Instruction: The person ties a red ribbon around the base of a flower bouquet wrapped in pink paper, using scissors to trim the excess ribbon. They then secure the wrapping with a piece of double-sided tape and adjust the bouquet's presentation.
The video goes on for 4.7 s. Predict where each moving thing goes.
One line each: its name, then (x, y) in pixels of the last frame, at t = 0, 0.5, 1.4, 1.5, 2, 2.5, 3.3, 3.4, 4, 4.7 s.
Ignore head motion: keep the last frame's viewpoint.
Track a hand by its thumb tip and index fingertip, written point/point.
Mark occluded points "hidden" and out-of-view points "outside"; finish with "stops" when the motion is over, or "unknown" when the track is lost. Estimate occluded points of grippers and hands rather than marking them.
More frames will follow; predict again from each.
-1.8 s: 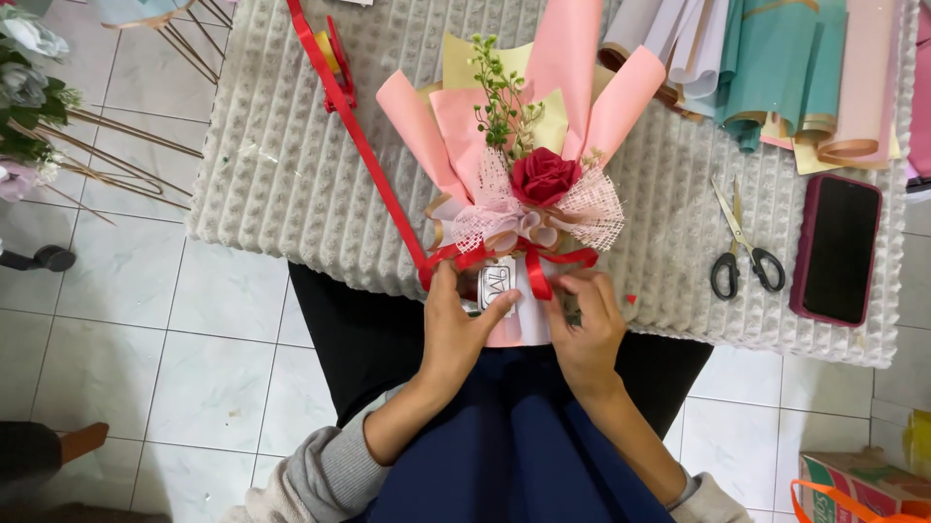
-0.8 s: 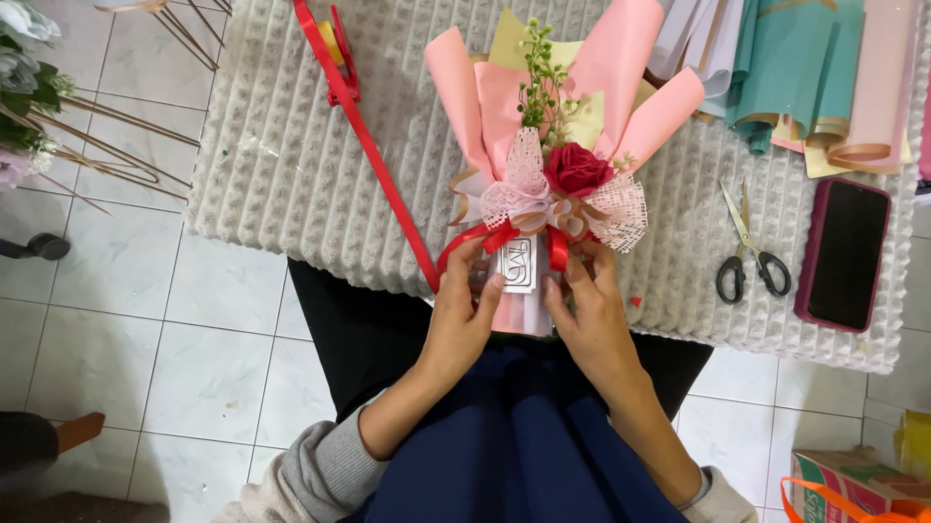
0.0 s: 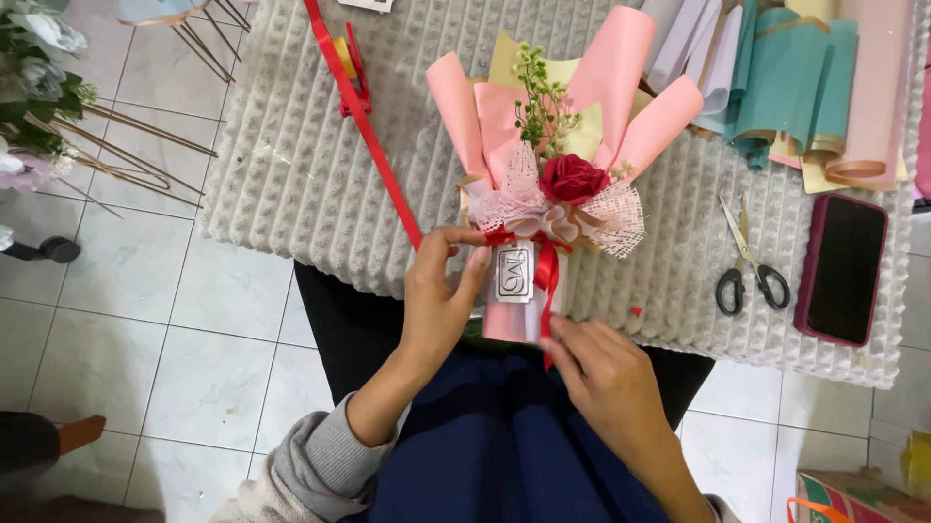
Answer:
red ribbon bow: (538, 247) (536, 248) (545, 247) (544, 248) (555, 259) (549, 260) (534, 248) (536, 253) (544, 239) (549, 252)
left hand: (481, 251)/(481, 242) (478, 254)/(471, 241) (489, 228)/(497, 215) (507, 233)/(518, 221) (613, 363)/(624, 340) (500, 255)/(513, 251) (499, 256)/(494, 228) (483, 254)/(478, 237) (511, 281)/(498, 246) (484, 282)/(478, 255)
right hand: (544, 347)/(550, 323) (541, 294)/(546, 278) (598, 277)/(601, 269) (585, 287)/(590, 278) (581, 301)/(604, 280) (583, 284)/(591, 268) (542, 428)/(511, 424) (588, 423)/(538, 408) (554, 295)/(588, 250) (535, 401)/(518, 390)

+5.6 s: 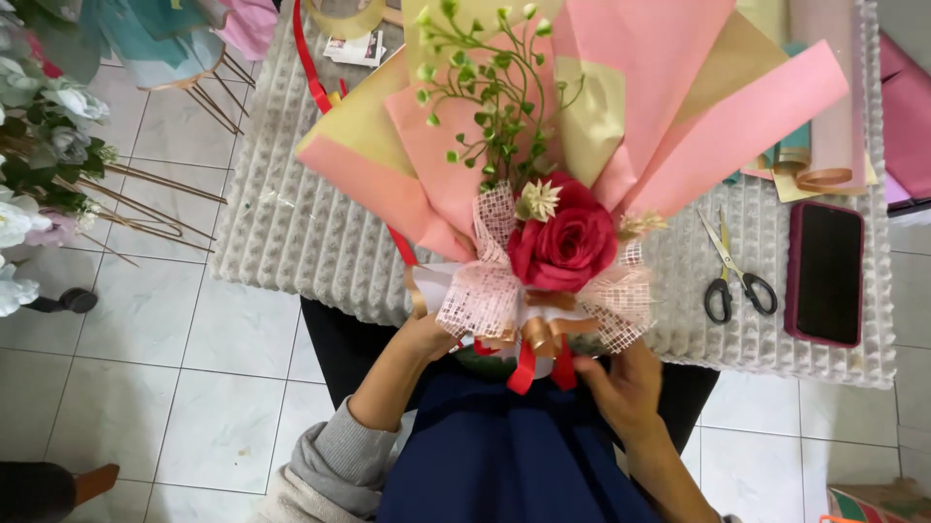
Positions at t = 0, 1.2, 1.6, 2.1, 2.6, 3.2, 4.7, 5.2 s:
rose bouquet in pink paper: (553, 196) (517, 84) stops
red ribbon bow: (535, 363) (513, 131) stops
white sticker roll: hidden outside outside (495, 10) (535, 242) (555, 288) (573, 287) (567, 290)
left hand: (481, 312)/(486, 271) (311, 45)/(319, 26) (357, 169)/(371, 163) (492, 147)/(459, 69) (510, 229)/(536, 233) (552, 311)/(541, 248) (581, 341)/(553, 263) (571, 348)/(546, 270)
right hand: (580, 363)/(596, 325) (630, 175)/(627, 164) outside (517, 43)/(516, 48) (569, 262)/(540, 242) (586, 320)/(564, 290) (603, 324)/(586, 299) (596, 324)/(582, 310)

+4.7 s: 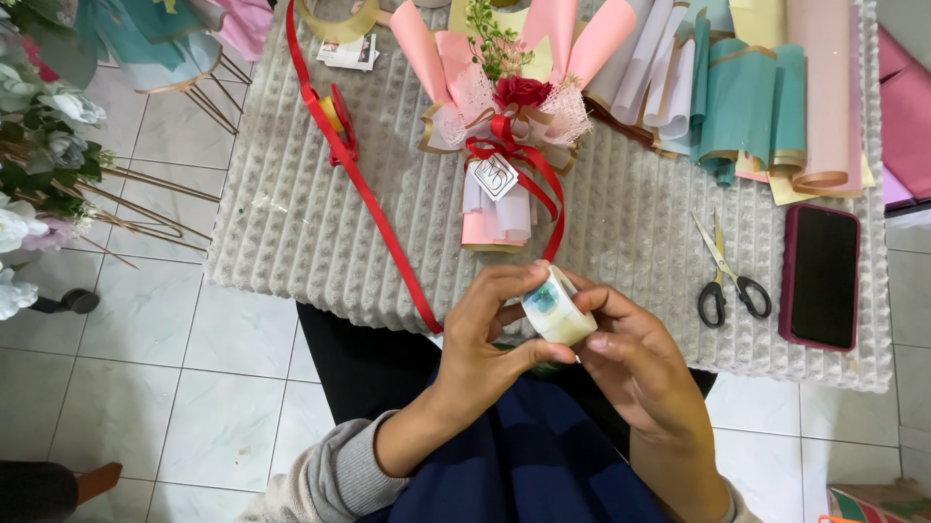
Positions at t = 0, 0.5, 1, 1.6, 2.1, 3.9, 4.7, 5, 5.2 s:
rose bouquet in pink paper: (509, 96) (509, 96) (509, 96) (509, 96) (509, 96) (509, 96) (525, 96) (521, 104) (548, 201)
white sticker roll: (559, 307) (553, 309) (552, 310) (548, 303) (546, 302) hidden outside stops
round blue sticker: hidden hidden hidden (574, 344) (577, 333) hidden (628, 154) (660, 157) (687, 146)
left hand: (569, 356)/(541, 279) (560, 362)/(535, 285) (558, 360)/(534, 286) (548, 348)/(528, 270) (559, 339)/(530, 276) unknown
right hand: (591, 339)/(574, 313) (584, 339)/(571, 324) (586, 347)/(569, 316) (584, 338)/(592, 282) (586, 323)/(585, 324) (629, 243)/(626, 237) (635, 165)/(642, 137) (673, 156)/(675, 134) (695, 143)/(702, 120)

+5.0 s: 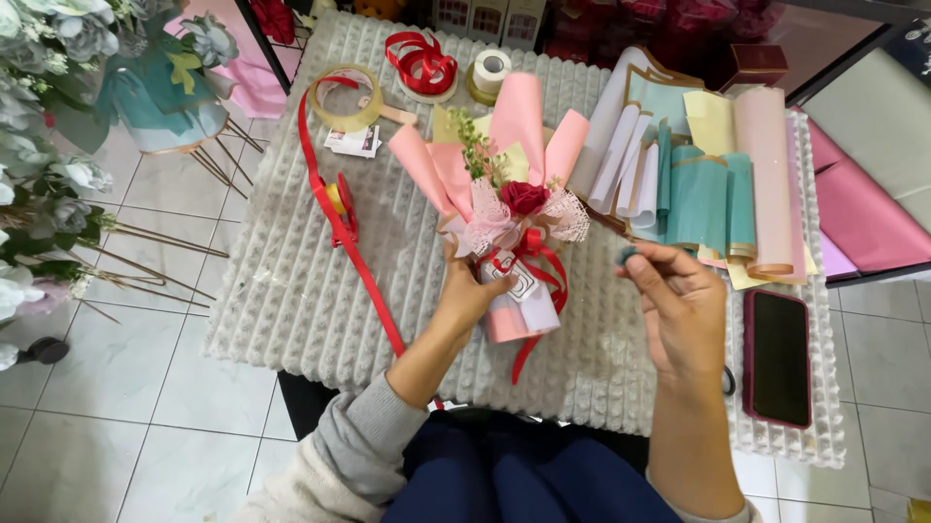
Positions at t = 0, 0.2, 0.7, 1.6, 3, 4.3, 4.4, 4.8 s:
rose bouquet in pink paper: (506, 200) (530, 291) (521, 311) (534, 315) stops
round blue sticker: (627, 257) (643, 264) (483, 195) (522, 178) (525, 144) (530, 156) (532, 161) (534, 166)
left hand: (530, 279)/(468, 241) (534, 379)/(470, 324) (444, 214)/(439, 193) (447, 215)/(449, 218) (544, 168)/(544, 174) (537, 197)/(546, 170) (540, 199)/(545, 166) (534, 208)/(548, 159)
right hand: (637, 262)/(638, 243) (654, 258)/(659, 240) (528, 197)/(523, 185) (564, 203)/(558, 197) (552, 183)/(560, 145) (545, 182)/(554, 178) (546, 188)/(551, 186) (555, 184)/(552, 191)

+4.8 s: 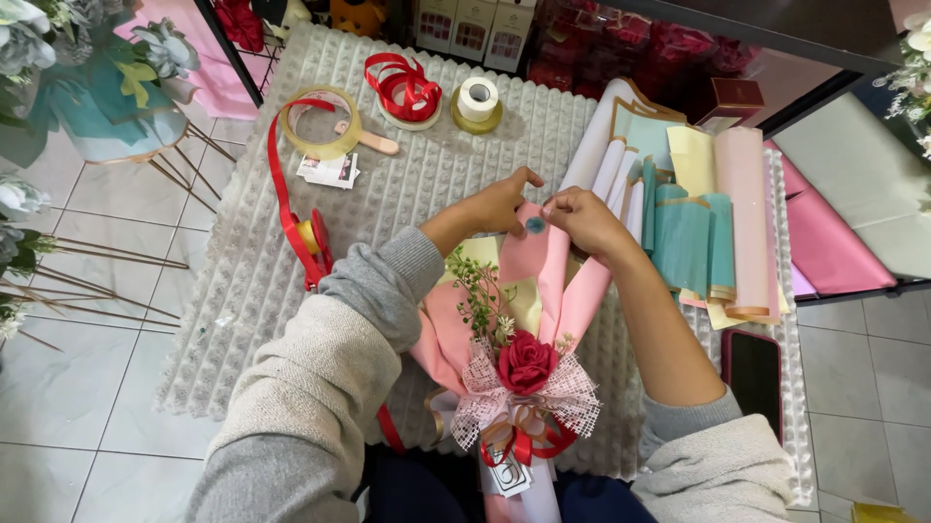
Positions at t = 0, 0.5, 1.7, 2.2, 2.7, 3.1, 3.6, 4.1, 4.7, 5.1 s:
rose bouquet in pink paper: (515, 352) (514, 349) (572, 317) (604, 323) (578, 328) (553, 302) (573, 309) (548, 312) (573, 319) (586, 316)
round blue sticker: (534, 224) (534, 224) (822, 297) stops
left hand: (522, 238)/(537, 189) (526, 233)/(531, 185) (488, 435)/(486, 371) (514, 459)/(519, 417) (481, 441)/(477, 380) (482, 448)/(492, 412) (591, 395)/(733, 376) (628, 324)/(709, 230) (420, 289)/(445, 287) (408, 288)/(433, 291)
right hand: (544, 219)/(541, 224) (536, 222)/(538, 224) (549, 439)/(551, 416) (554, 438)/(550, 442) (574, 417)/(574, 391) (531, 418)/(535, 433) (539, 435)/(534, 446) (528, 445)/(516, 420) (536, 429)/(531, 407) (547, 420)/(551, 416)

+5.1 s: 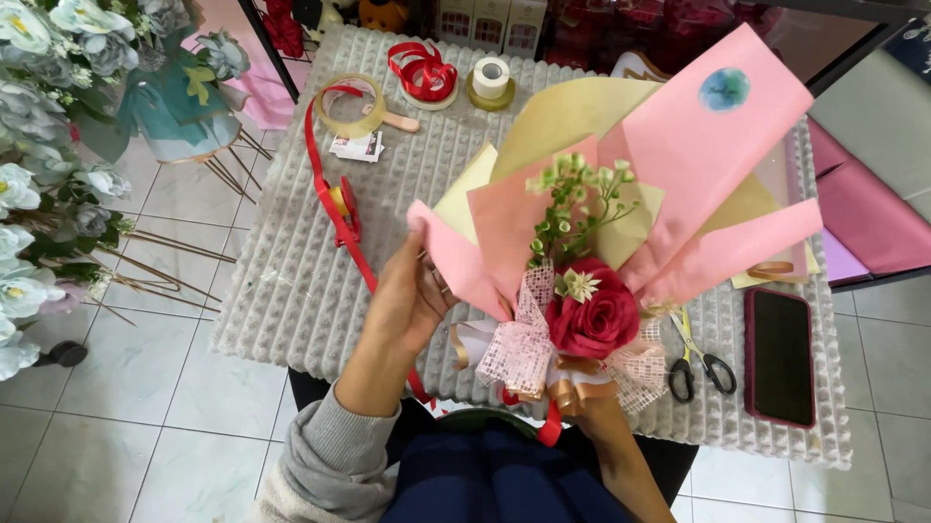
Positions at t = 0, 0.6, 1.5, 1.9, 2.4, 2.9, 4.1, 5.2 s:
rose bouquet in pink paper: (589, 261) (569, 274) (569, 260) (642, 232) (600, 243) (590, 243) (573, 244) (525, 194)
left hand: (416, 224)/(440, 231) (559, 201)/(565, 134) unknown
right hand: (561, 376)/(566, 373) (564, 401)/(571, 394) (563, 393)/(566, 386) (598, 333)/(600, 342) (709, 385)/(685, 302) (745, 210)/(761, 189) (796, 212)/(834, 161) (587, 350)/(596, 304)

